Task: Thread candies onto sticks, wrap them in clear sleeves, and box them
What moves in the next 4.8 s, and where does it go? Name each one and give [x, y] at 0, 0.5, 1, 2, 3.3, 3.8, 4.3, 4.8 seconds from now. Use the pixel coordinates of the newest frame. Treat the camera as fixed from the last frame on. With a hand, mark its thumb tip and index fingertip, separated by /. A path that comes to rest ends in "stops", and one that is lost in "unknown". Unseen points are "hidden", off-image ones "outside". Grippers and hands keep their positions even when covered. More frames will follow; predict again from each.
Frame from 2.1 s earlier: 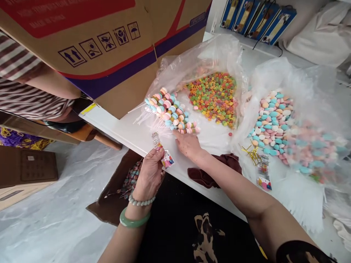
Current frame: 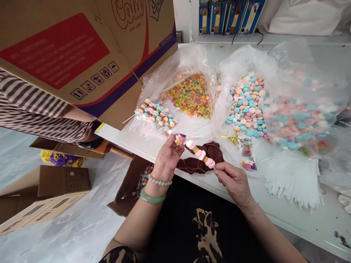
pink and white candy skewer: [201, 155] [197, 152] [194, 154] [188, 150] [191, 149] stops
clear printed candy sleeve: [174, 137] [175, 136] [176, 134] [181, 143] [183, 142] stops
left hand: [174, 134]/[176, 136] [175, 134]/[174, 136] [183, 139]/[185, 140] [186, 144]/[191, 146] [181, 138]/[186, 139] [189, 142]/[188, 141] stops
right hand: [216, 169]/[215, 173] [212, 168]/[209, 171] [204, 166]/[205, 169] [198, 163]/[198, 166] [200, 154]/[196, 146] [201, 154]/[197, 149] [202, 155]/[194, 150] [201, 155]/[196, 147]

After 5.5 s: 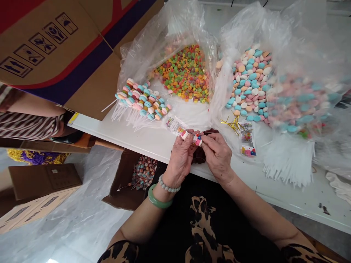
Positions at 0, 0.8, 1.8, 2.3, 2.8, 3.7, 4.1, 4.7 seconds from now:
clear printed candy sleeve: [183, 131] [186, 133] [180, 132] [178, 130] [177, 133] [181, 125] [182, 125] [174, 134]
left hand: [192, 133]/[191, 132] [197, 135]/[198, 133] [189, 132]/[193, 134] [187, 133]/[190, 134] [189, 136]/[192, 138] [190, 141]/[188, 137] [189, 142]/[190, 138] [189, 146]/[190, 153]
right hand: [203, 142]/[197, 137] [200, 140]/[201, 146] [205, 148]/[204, 140] [199, 150]/[198, 153] [199, 152]/[196, 153] [202, 148]/[201, 149] [200, 151]/[197, 154] [199, 150]/[195, 152]

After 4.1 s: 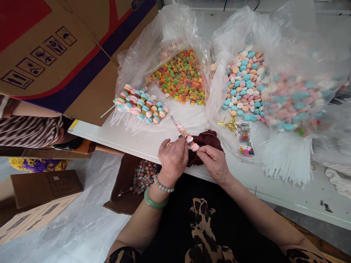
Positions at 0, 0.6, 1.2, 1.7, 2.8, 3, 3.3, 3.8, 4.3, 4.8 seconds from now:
clear printed candy sleeve: [179, 128] [171, 137] [182, 127] [183, 125] [181, 124] [181, 128] [177, 132] [176, 129] [175, 129] [176, 132]
left hand: [187, 144]/[187, 140] [187, 148]/[188, 155] [188, 140]/[182, 136] [185, 138]/[185, 134] [184, 140]/[184, 140] [184, 141]/[184, 140] [181, 141]/[182, 143] [182, 141]/[184, 144] [181, 141]/[181, 145] [188, 144]/[187, 147]
right hand: [198, 152]/[195, 155] [196, 151]/[193, 154] [195, 155]/[191, 154] [198, 151]/[193, 151] [198, 153]/[193, 151] [197, 154]/[192, 151] [197, 152]/[191, 150] [195, 151]/[191, 149] [195, 148]/[185, 142] [191, 144]/[186, 142]

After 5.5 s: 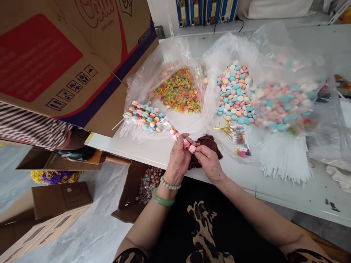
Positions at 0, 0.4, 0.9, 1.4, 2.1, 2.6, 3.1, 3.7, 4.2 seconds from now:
clear printed candy sleeve: [176, 134] [184, 129] [184, 131] [181, 131] [178, 136] [179, 136] [179, 135] [181, 138] [178, 135]
left hand: [179, 134]/[186, 136] [190, 141]/[192, 141] [190, 145]/[190, 143] [185, 145]/[187, 145] [175, 135]/[184, 136] [186, 138]/[193, 142] [193, 143]/[196, 142] [177, 134]/[182, 132] [184, 136]/[185, 134]
right hand: [194, 151]/[192, 154] [199, 149]/[199, 151] [199, 150]/[198, 151] [196, 151]/[196, 155] [196, 150]/[193, 153] [194, 150]/[191, 153] [191, 146]/[196, 153] [190, 148]/[194, 154] unknown

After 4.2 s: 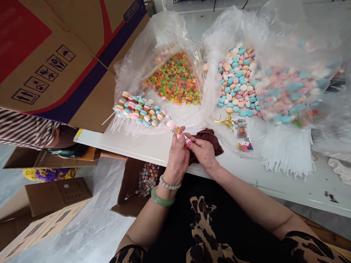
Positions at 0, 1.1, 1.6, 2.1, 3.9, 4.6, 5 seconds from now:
pink and white candy skewer: [179, 134] [175, 129] [177, 132] [181, 135] [177, 134] [197, 132] [201, 131]
clear printed candy sleeve: [176, 130] [173, 126] [175, 131] [180, 133] [176, 131] [198, 131] [202, 129]
left hand: [183, 131]/[184, 128] [183, 144]/[183, 146] [191, 144]/[190, 151] [187, 137]/[193, 141] [185, 139]/[186, 150] [193, 143]/[192, 150] [198, 139]/[195, 146]

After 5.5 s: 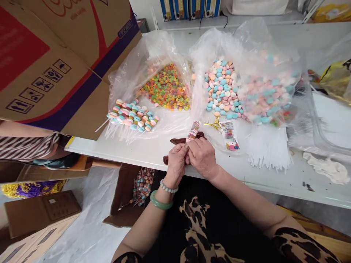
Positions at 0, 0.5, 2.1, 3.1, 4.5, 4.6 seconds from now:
pink and white candy skewer: [192, 134] [196, 165] [129, 187] hidden hidden hidden
clear printed candy sleeve: [193, 133] [197, 165] [129, 187] hidden hidden hidden
clear printed candy sleeve: [230, 136] [230, 136] [230, 136] [232, 133] [147, 146] [144, 144]
left hand: [190, 144]/[190, 150] [186, 161]/[183, 167] [133, 188]/[130, 191] [227, 149]/[223, 142] [139, 139]/[140, 143] [137, 138]/[140, 141]
right hand: [191, 145]/[189, 148] [183, 165]/[177, 162] [183, 164]/[181, 167] [240, 143]/[233, 142] [154, 149]/[155, 143] [147, 145]/[153, 145]

